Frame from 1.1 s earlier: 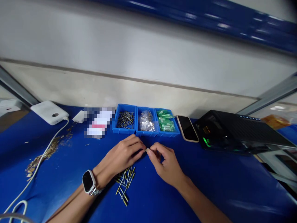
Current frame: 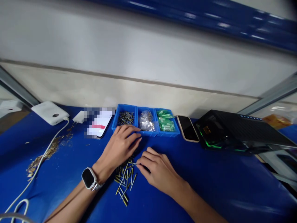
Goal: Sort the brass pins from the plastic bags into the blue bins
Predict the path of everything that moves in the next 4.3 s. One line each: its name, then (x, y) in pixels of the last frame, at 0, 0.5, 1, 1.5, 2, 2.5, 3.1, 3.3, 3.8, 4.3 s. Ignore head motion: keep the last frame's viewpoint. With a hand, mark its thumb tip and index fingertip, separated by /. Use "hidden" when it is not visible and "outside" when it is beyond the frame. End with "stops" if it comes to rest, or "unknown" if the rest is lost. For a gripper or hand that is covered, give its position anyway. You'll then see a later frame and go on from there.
brass pin: (133, 164) (146, 146) (150, 149) (140, 129) hidden hidden hidden hidden hidden hidden
brass pin: hidden hidden hidden (133, 165) (140, 166) (143, 159) (147, 150) (148, 148) (149, 147) (142, 126)
left hand: (139, 139)/(143, 136) (142, 148)/(146, 142) (146, 153)/(152, 143) (133, 135)/(138, 129) (136, 136)/(140, 132) (143, 152)/(152, 146) (145, 153)/(146, 152) (145, 151)/(145, 150) (147, 152)/(150, 150) (137, 134)/(145, 129)
right hand: (139, 163)/(138, 167) (151, 149)/(149, 152) (151, 143)/(150, 147) (151, 149)/(150, 156) (147, 167)/(146, 170) (144, 153)/(147, 157) (152, 145)/(156, 157) (152, 141)/(156, 153) (148, 144)/(150, 155) (147, 153)/(149, 161)

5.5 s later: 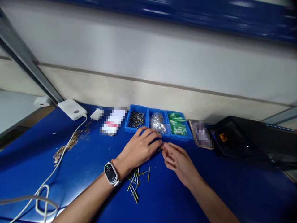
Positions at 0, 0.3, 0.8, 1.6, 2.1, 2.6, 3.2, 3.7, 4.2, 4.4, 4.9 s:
brass pin: (149, 174) (149, 174) (149, 174) (149, 174) (149, 174) (155, 167) (164, 151) (158, 142) hidden hidden hidden
brass pin: (143, 173) (143, 173) (143, 173) (143, 173) (143, 173) (143, 173) (143, 173) (143, 173) (147, 173) (150, 165) (156, 153)
left hand: (159, 145)/(162, 143) (164, 153)/(166, 149) (164, 152)/(166, 152) (159, 150)/(161, 141) (157, 150)/(164, 146) (146, 132)/(149, 129) (159, 155)/(163, 151) (147, 138)/(157, 133) (151, 132)/(152, 129) (152, 143)/(159, 139) (154, 154)/(156, 152)
right hand: (164, 142)/(164, 150) (165, 142)/(166, 148) (165, 143)/(167, 152) (166, 147)/(166, 159) (162, 149)/(166, 158) (159, 168)/(159, 172) (163, 147)/(164, 154) (154, 176)/(155, 171) (155, 175)/(155, 178) (154, 167)/(155, 170) (158, 155)/(159, 157)

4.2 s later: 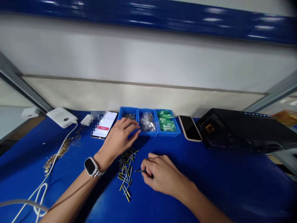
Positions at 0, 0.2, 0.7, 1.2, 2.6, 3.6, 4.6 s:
brass pin: (139, 171) (141, 163) (145, 151) (143, 134) hidden hidden hidden
brass pin: hidden hidden (134, 178) (134, 178) (148, 147) hidden hidden
brass pin: hidden hidden hidden hidden hidden (140, 156) (144, 144)
left hand: (139, 132)/(141, 129) (141, 142)/(147, 137) (143, 152)/(145, 150) (134, 139)/(139, 134) (145, 151)/(150, 147) (131, 202)/(134, 151) (146, 144)/(147, 139)
right hand: (147, 172)/(147, 175) (145, 165)/(146, 167) (147, 152)/(149, 155) (150, 158)/(150, 160) (151, 150)/(158, 160) (141, 157)/(141, 159) (147, 153)/(148, 152)

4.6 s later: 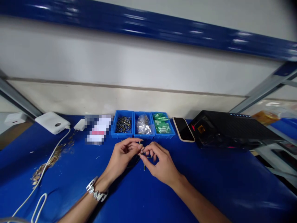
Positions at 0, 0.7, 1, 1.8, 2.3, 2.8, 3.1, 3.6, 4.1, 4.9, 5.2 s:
brass pin: hidden (144, 158) (147, 158) (146, 148) (143, 156) hidden hidden hidden hidden hidden hidden
brass pin: (144, 167) (144, 167) (144, 167) (144, 167) (144, 167) (142, 165) (142, 156) (145, 150) (132, 130) hidden hidden
brass pin: hidden hidden hidden hidden hidden (137, 173) (137, 173) (137, 173) (137, 173) (144, 149) (145, 149)
left hand: (142, 146)/(143, 141) (125, 129)/(127, 123) (131, 141)/(135, 139) (143, 158)/(144, 144) (139, 157)/(144, 154) (129, 135)/(131, 126) (140, 156)/(146, 149) (142, 154)/(145, 152) (128, 134)/(132, 126) (140, 155)/(145, 149) (143, 156)/(145, 143)
right hand: (144, 155)/(145, 154) (150, 157)/(149, 156) (151, 159)/(150, 162) (145, 151)/(147, 155) (146, 153)/(151, 160) (146, 166)/(148, 169) (144, 157)/(145, 158) (148, 149)/(150, 155) (144, 171)/(148, 170) (145, 152)/(145, 151) (146, 149)/(146, 151)

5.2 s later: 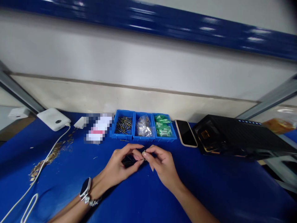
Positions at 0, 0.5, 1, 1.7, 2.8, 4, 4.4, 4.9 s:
brass pin: hidden hidden (142, 160) (144, 153) hidden hidden hidden hidden
brass pin: hidden hidden hidden hidden (142, 163) (139, 154) hidden hidden
left hand: (141, 160)/(144, 147) (140, 160)/(143, 155) (123, 132)/(124, 124) (140, 159)/(143, 158) (129, 141)/(132, 136) (133, 154)/(139, 151) (125, 135)/(130, 129) (140, 156)/(143, 154)
right hand: (144, 153)/(144, 155) (143, 152)/(144, 160) (148, 160)/(145, 159) (146, 152)/(145, 155) (146, 164)/(146, 166) (144, 151)/(143, 158) (143, 161)/(142, 163) (143, 156)/(142, 154)

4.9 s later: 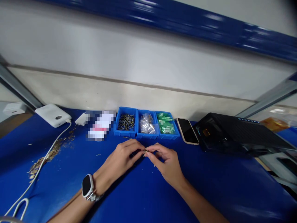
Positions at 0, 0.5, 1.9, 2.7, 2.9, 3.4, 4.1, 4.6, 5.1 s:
brass pin: hidden hidden (130, 169) (149, 149) (147, 151) hidden hidden hidden hidden
brass pin: (131, 154) (131, 154) (131, 154) (131, 154) (131, 154) (131, 154) (144, 151) (146, 153) (144, 159)
left hand: (145, 153)/(147, 151) (147, 148)/(148, 144) (126, 129)/(131, 122) (148, 156)/(147, 139) (145, 161)/(152, 144) (125, 127)/(128, 118) (141, 154)/(147, 151) (144, 161)/(153, 144) (143, 162)/(150, 153)
right hand: (147, 153)/(146, 150) (147, 153)/(145, 152) (134, 171)/(133, 171) (148, 153)/(149, 153) (145, 154)/(148, 157) (141, 159)/(139, 154) (145, 151)/(145, 150) (145, 153)/(148, 156) (143, 158)/(146, 160)

